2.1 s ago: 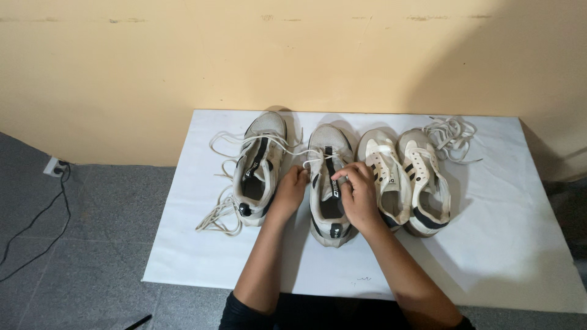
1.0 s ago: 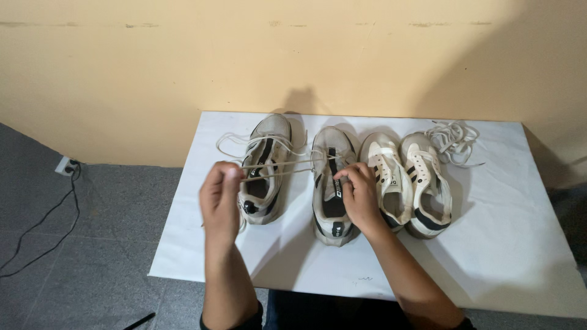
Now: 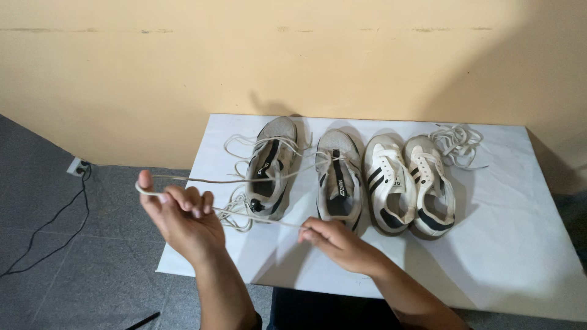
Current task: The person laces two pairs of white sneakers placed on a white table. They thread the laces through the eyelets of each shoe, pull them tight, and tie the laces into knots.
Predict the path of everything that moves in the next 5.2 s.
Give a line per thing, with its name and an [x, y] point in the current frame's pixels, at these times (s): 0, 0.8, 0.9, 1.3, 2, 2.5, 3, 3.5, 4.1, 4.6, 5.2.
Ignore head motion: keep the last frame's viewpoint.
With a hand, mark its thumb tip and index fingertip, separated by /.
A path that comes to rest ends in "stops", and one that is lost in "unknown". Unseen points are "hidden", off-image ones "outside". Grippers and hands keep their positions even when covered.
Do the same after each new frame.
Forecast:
white shoelace of gray sneaker: [211, 182] [260, 189] [255, 189] [304, 185] [312, 169] [312, 164] [313, 164] [313, 164] [315, 160] [311, 158] [311, 156]
left hand: [160, 196]/[150, 176] [232, 171]/[236, 162] [214, 168]/[219, 162] [294, 184]/[279, 160] [313, 171]/[312, 168] [305, 173]/[303, 171] [314, 177]/[312, 171] [311, 173]/[309, 169] [315, 171]/[315, 165] [315, 168]/[314, 164] [315, 168]/[314, 160]
right hand: [304, 235]/[302, 240] [308, 226]/[302, 230] [323, 220]/[317, 223] [328, 195]/[324, 193] [326, 169]/[328, 165] [330, 170]/[333, 166] [329, 169]/[331, 165] [330, 170]/[331, 165] [330, 161]/[327, 159] [325, 161]/[323, 160] [324, 158]/[325, 158]

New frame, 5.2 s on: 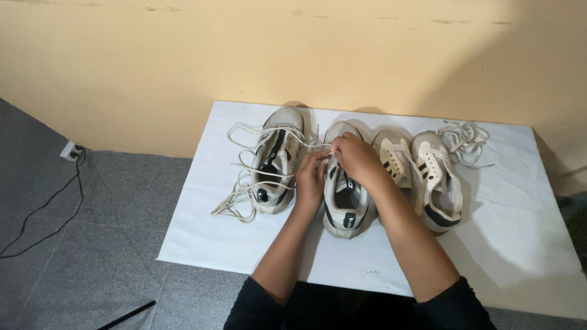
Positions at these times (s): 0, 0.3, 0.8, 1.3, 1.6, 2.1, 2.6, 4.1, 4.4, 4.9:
white shoelace of gray sneaker: [321, 149] [327, 153] [327, 156] [329, 155] [330, 154] [329, 158] [347, 158] [343, 158] [331, 160] [365, 162]
left hand: [325, 162]/[325, 153] [326, 159]/[325, 153] [325, 161]/[321, 158] [330, 169]/[327, 163] [333, 169]/[328, 163] [332, 165]/[329, 160] [305, 169]/[313, 159] [311, 168]/[313, 166] [339, 178]/[326, 175] [331, 177]/[321, 174]
right hand: [335, 152]/[335, 152] [340, 155]/[341, 151] [339, 165]/[340, 163] [341, 164]/[339, 163] [343, 161]/[340, 159] [338, 163]/[336, 160] [392, 143]/[388, 144] [360, 159]/[362, 143] [340, 167]/[342, 168] [415, 151]/[420, 151]

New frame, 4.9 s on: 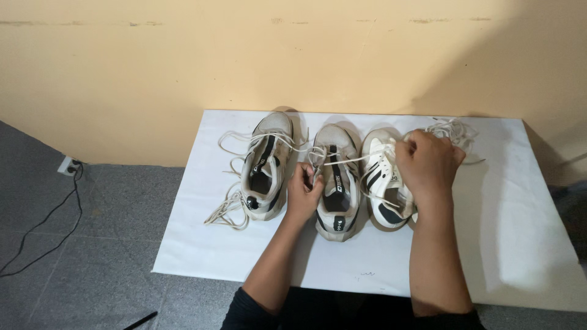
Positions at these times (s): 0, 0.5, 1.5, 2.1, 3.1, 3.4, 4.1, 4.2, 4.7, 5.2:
white shoelace of gray sneaker: [353, 160] [320, 159] [333, 178] [368, 195] [370, 201] [380, 234] [348, 158] [347, 161] [346, 179] [347, 184]
left hand: [321, 177]/[311, 175] [320, 177]/[311, 174] [310, 159]/[310, 155] [315, 151]/[315, 156] [411, 266]/[403, 253] [376, 213]/[362, 223] [240, 125]/[247, 123] [244, 116]/[249, 109] [321, 130]/[323, 118] [334, 166]/[330, 162]
right hand: [401, 147]/[406, 147] [327, 166]/[329, 168] [346, 223]/[352, 227] [464, 254]/[457, 253] [423, 250]/[410, 262] [443, 276]/[428, 278] [493, 209]/[477, 224] [483, 195]/[466, 195] [405, 121]/[396, 121] [361, 167]/[360, 164]

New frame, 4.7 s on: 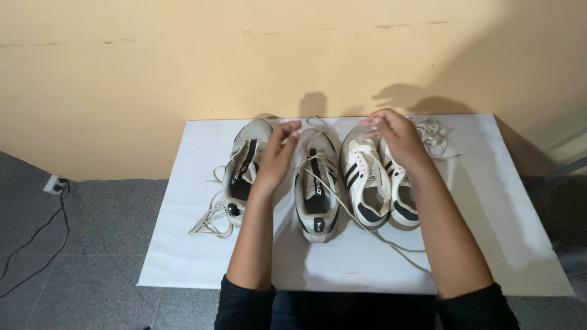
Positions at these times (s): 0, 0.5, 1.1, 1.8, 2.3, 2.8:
left hand: [296, 133]/[298, 121] [314, 167]/[310, 164] [322, 163]/[318, 167] [320, 172]/[319, 165] stops
right hand: [377, 119]/[370, 120] [341, 166]/[340, 164] [343, 163]/[339, 162] [338, 164]/[339, 164] [338, 165]/[338, 164] [340, 166]/[336, 159]

